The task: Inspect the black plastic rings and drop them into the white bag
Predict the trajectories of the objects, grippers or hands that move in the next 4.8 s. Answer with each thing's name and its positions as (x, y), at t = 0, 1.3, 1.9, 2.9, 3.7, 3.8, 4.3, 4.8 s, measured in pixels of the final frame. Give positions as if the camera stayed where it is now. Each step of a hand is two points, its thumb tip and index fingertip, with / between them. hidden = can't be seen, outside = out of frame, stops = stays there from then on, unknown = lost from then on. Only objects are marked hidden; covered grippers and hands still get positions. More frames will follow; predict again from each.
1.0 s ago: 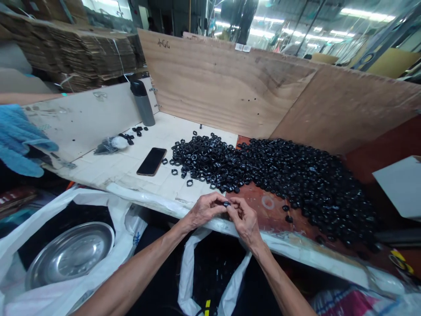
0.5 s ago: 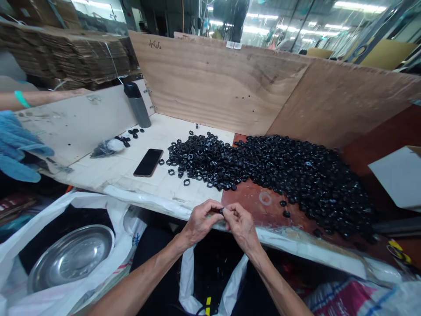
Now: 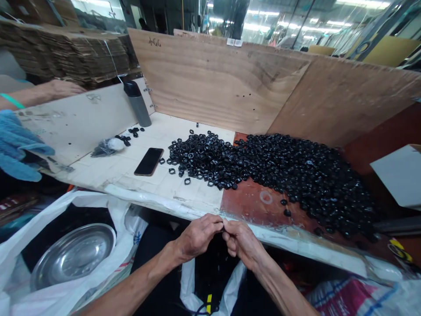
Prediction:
left hand: (215, 231)/(227, 227) (220, 193)/(220, 186) (219, 196)/(214, 191) (218, 195)/(217, 194) (221, 198)/(221, 190) (222, 199)/(222, 191) stops
right hand: (223, 218)/(225, 229) (232, 194)/(231, 192) (226, 196)/(228, 191) (226, 198)/(226, 192) (224, 195)/(224, 193) (225, 195)/(223, 196) (226, 198)/(226, 193) (226, 197)/(224, 198)

